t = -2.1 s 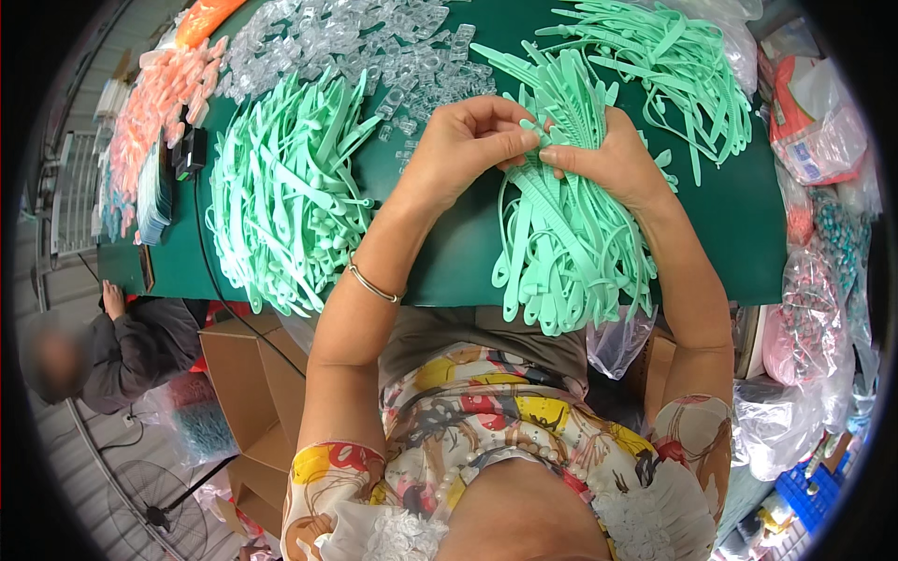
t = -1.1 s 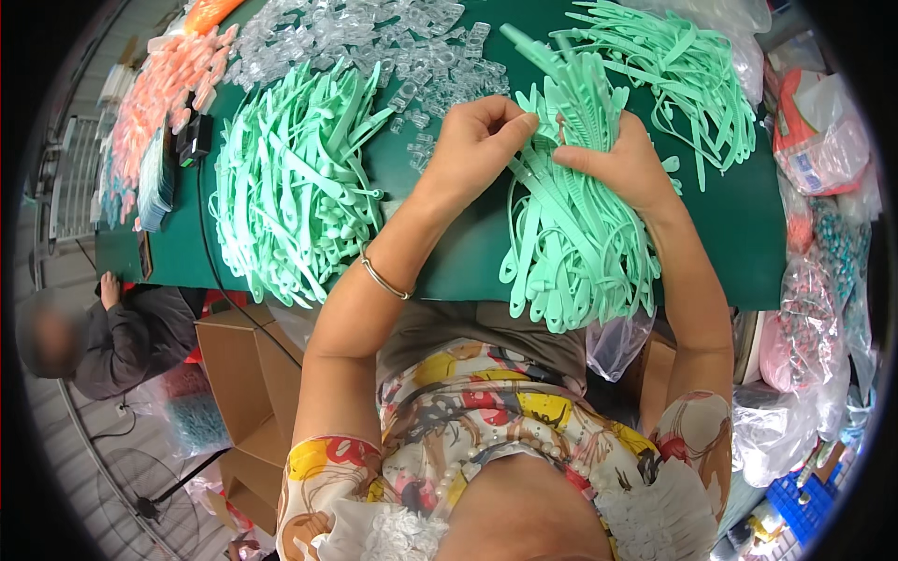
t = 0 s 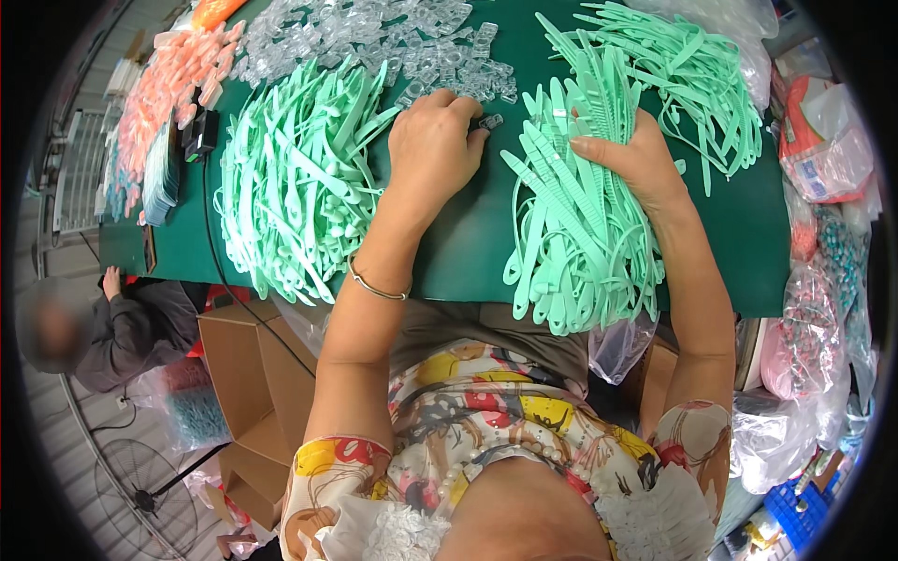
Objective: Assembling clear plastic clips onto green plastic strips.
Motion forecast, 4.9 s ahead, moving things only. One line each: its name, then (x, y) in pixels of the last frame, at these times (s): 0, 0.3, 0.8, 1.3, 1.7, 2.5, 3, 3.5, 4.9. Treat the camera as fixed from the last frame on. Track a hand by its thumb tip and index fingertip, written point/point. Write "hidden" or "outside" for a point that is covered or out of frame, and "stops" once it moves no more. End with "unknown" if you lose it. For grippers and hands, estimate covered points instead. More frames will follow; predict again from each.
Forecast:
clear plastic clip: (491, 122) (491, 122) (491, 122) (495, 110) (487, 113) (556, 123) (567, 142) (564, 146) hidden
left hand: (479, 129)/(476, 113) (488, 129)/(477, 120) (499, 123)/(482, 116) (498, 116)/(482, 109) (496, 114)/(484, 109) (543, 129)/(542, 115) (553, 143)/(554, 134) (560, 133)/(559, 151) (501, 113)/(495, 97)

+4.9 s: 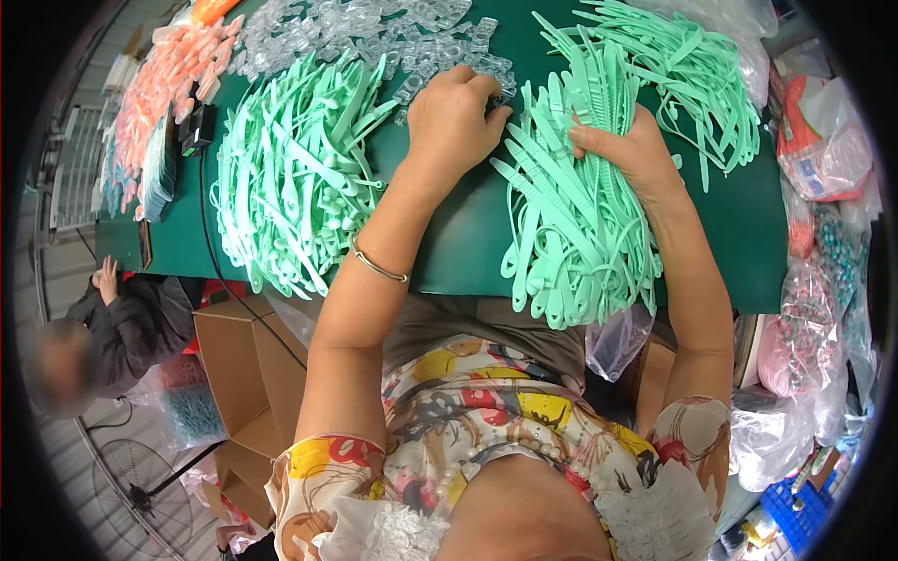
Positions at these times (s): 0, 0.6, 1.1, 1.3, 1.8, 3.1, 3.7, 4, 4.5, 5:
clear plastic clip: (501, 100) (560, 120) (561, 119) (559, 121) (557, 124) hidden hidden hidden hidden hidden
clear plastic clip: hidden hidden hidden hidden hidden hidden (505, 88) (509, 101) (509, 94) (542, 105)
left hand: (499, 107)/(494, 92) (548, 126)/(547, 112) (544, 124)/(545, 113) (541, 125)/(544, 112) (552, 122)/(549, 128) (535, 103)/(532, 121) (500, 95)/(501, 81) (499, 106)/(504, 88) (510, 104)/(509, 87) (538, 115)/(544, 99)

